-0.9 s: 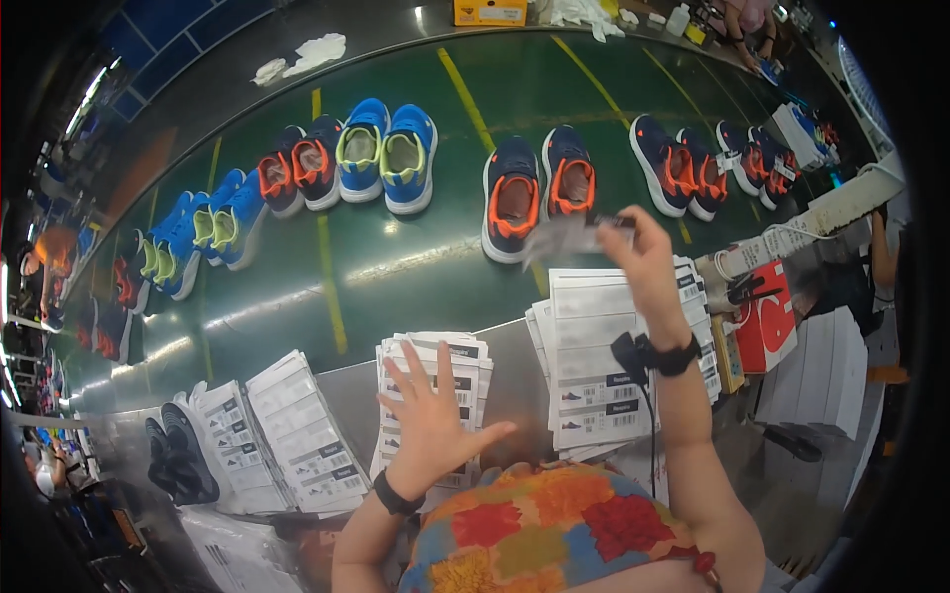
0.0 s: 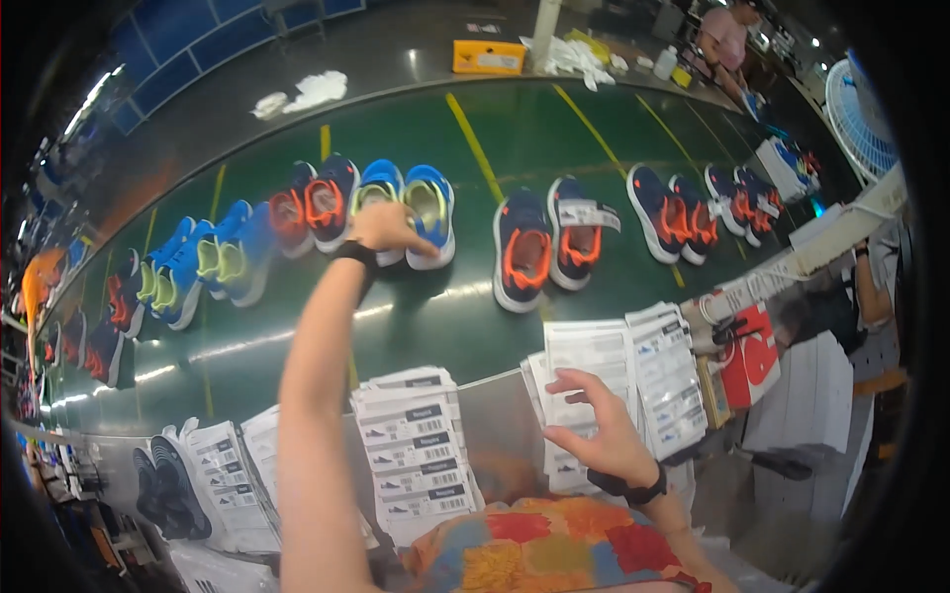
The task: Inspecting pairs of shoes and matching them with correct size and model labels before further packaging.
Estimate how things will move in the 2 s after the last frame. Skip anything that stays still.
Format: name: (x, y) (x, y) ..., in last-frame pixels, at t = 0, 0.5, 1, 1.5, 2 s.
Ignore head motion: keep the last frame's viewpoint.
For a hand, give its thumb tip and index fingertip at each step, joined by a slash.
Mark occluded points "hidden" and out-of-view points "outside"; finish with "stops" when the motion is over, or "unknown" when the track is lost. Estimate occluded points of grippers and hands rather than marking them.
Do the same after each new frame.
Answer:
blue and lime sneaker (left foot): (377, 202) (406, 430) (427, 415) (458, 412) (457, 409)
blue and lime sneaker (right foot): (429, 215) (467, 435) (486, 403) (511, 416) (503, 393)
left hand: (429, 254)/(406, 219) (497, 525)/(480, 495) (433, 473)/(428, 452) (441, 391)/(435, 387) (457, 403)/(444, 396)
right hand: (551, 429)/(566, 370) outside (516, 477)/(521, 451) (471, 367)/(473, 369) (492, 387)/(495, 376)

